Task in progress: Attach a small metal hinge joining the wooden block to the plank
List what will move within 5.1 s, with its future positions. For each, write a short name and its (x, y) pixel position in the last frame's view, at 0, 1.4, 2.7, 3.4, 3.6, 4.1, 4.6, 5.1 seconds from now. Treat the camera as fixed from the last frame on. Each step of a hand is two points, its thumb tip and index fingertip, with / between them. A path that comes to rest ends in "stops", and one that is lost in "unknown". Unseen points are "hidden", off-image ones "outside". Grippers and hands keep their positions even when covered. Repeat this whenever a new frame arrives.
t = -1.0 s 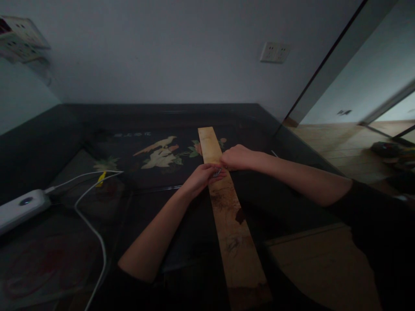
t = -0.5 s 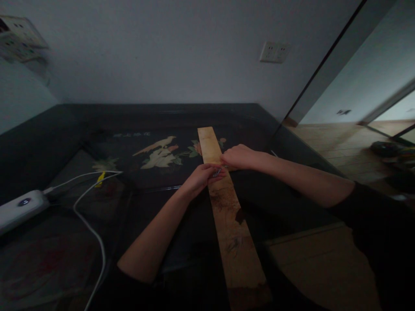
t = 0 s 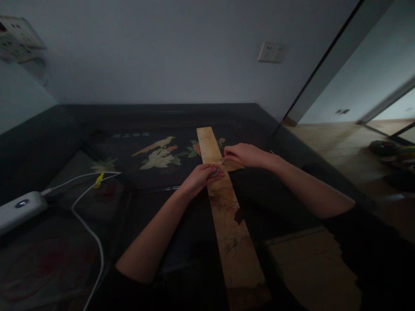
bunch of metal screws: (215, 174) hidden (225, 169) (225, 167) (223, 174) (220, 176) (217, 177) hidden
left hand: (217, 170)/(221, 168) (214, 172)/(218, 173) (224, 170)/(222, 171) (226, 168)/(221, 171) (226, 172)/(221, 177) (219, 169)/(219, 170) (217, 170)/(226, 173) (217, 166)/(221, 168)
right hand: (225, 158)/(227, 160) (217, 171)/(217, 172) (223, 159)/(225, 167) (230, 155)/(231, 162) (233, 152)/(234, 160) (228, 156)/(229, 162) (219, 172)/(219, 175) (223, 166)/(221, 168)

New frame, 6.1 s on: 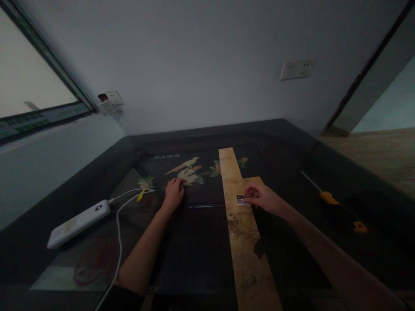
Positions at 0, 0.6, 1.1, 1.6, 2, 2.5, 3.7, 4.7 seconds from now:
long wooden plank: (244, 233) (244, 233) (244, 233) (244, 233) (244, 233) (244, 233) (242, 233) (177, 209)
small metal hinge: (243, 200) (201, 181) (190, 179) hidden hidden hidden (191, 179) (191, 179)
left hand: (181, 187)/(185, 182) (181, 186)/(180, 179) (175, 185)/(182, 179) (175, 187)/(181, 184) (177, 188)/(182, 185) (180, 188)/(182, 184) (251, 203)/(242, 181) (191, 182)/(186, 162)
right hand: (243, 201)/(245, 196) (204, 186)/(202, 182) (190, 182)/(188, 178) (184, 189)/(184, 187) (187, 188)/(189, 187) (185, 181)/(186, 182) (242, 185)/(248, 198) (246, 194)/(243, 181)

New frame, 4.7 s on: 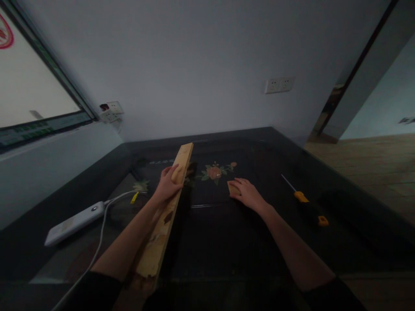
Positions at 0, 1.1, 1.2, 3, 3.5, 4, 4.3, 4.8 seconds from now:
long wooden plank: (167, 207) (155, 205) (156, 205) (155, 192) (153, 209) (152, 206) stops
small wooden block: (235, 187) (235, 188) (235, 187) hidden (184, 172) stops
yellow and black screwdriver: (305, 201) (305, 201) (305, 201) (225, 196) (191, 190) (188, 190) (187, 190) (184, 190)
left hand: (182, 185)/(177, 166) (169, 189)/(168, 173) (169, 189)/(169, 173) unknown
right hand: (231, 195)/(229, 183) (234, 193)/(232, 183) (233, 192)/(231, 184) (224, 205)/(220, 200) (182, 198)/(186, 196) (174, 197)/(182, 193) (171, 208)/(180, 195) (167, 205)/(179, 191)

